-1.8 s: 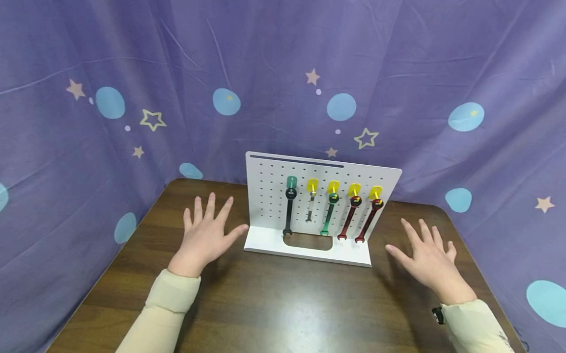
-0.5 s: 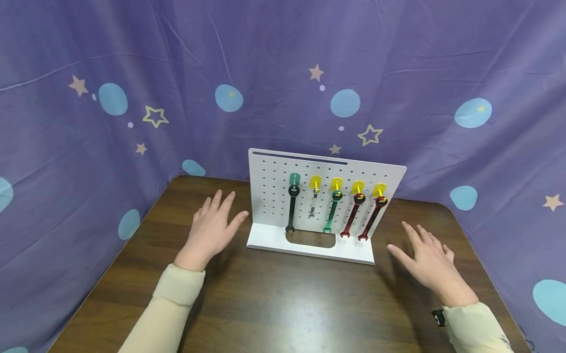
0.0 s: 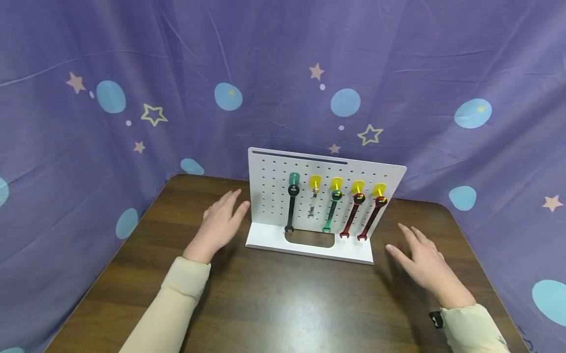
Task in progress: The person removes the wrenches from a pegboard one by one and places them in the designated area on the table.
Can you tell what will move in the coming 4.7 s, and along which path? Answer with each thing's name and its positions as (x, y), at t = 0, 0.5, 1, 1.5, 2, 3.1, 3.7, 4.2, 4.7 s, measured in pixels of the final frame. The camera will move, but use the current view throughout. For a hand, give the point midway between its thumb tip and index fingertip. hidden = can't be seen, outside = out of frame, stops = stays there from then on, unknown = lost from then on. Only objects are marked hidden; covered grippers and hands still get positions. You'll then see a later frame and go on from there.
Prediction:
left hand: (237, 195) (240, 185) (246, 177) stops
right hand: (387, 234) (387, 236) (386, 237) (388, 238) (383, 233) (373, 223) (369, 215) (364, 214) (364, 217)

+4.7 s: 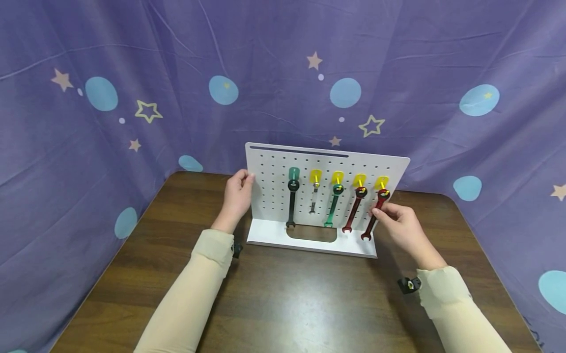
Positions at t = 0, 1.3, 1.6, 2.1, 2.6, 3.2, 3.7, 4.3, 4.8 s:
red combination wrench: (375, 216) (379, 225) (378, 225) (381, 224) (381, 224) (381, 224) (383, 226) (387, 231) (388, 233)
right hand: (367, 212) (369, 218) (368, 217) (371, 216) (371, 217) (371, 217) (373, 218) (377, 222) (379, 224)

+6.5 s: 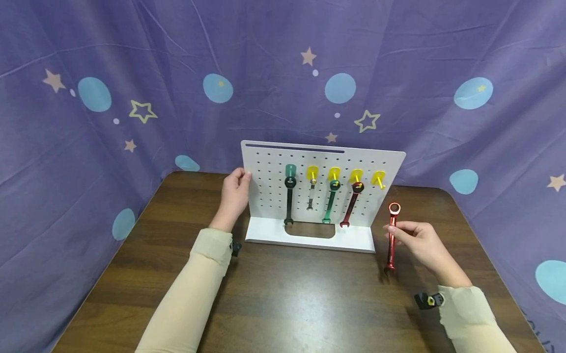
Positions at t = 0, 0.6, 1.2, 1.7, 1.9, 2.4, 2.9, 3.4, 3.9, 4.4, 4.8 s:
red combination wrench: (392, 239) (393, 245) (392, 248) (392, 252) (393, 253) (393, 255) (393, 256) stops
right hand: (381, 229) (382, 232) (380, 236) (380, 240) (380, 241) (381, 243) (381, 244) (380, 246) stops

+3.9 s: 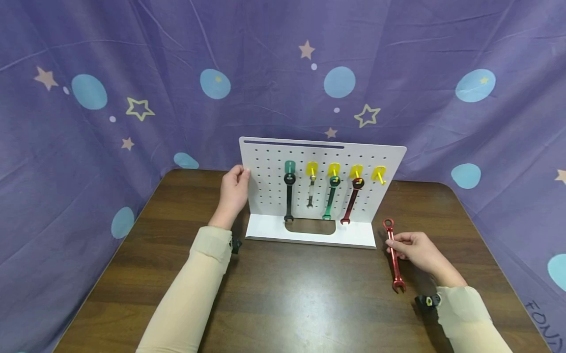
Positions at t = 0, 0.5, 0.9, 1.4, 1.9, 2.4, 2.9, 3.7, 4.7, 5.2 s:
right hand: (381, 243) (380, 244) (381, 245) (383, 248) (384, 252) (386, 253) (388, 250) (381, 231) (370, 212) (361, 208)

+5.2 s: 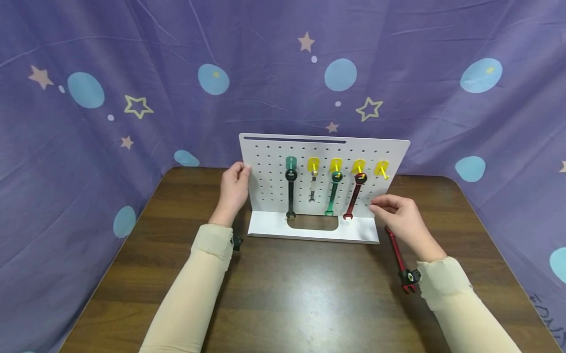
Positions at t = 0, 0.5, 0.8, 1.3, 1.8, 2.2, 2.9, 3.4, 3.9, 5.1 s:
red combination wrench: (354, 196) (354, 196) (354, 196) (354, 197) (354, 197) (356, 201) (357, 208) stops
right hand: (364, 204) (355, 200) (350, 197) (349, 196) (348, 198) (351, 201) (352, 206) stops

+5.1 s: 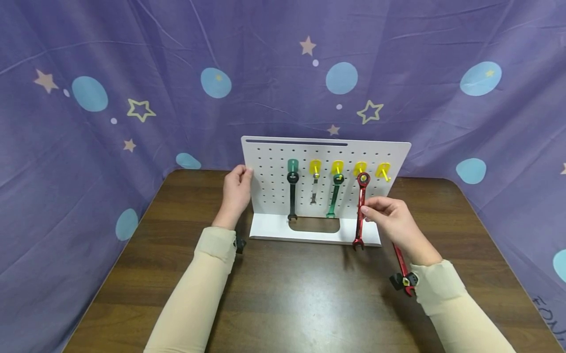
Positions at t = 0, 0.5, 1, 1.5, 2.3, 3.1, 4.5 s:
red combination wrench: (361, 211) (363, 211) (367, 215) (369, 218) (373, 222) (378, 226) (385, 234)
right hand: (355, 208) (357, 209) (362, 213) (364, 215) (367, 219) (372, 223) (379, 229)

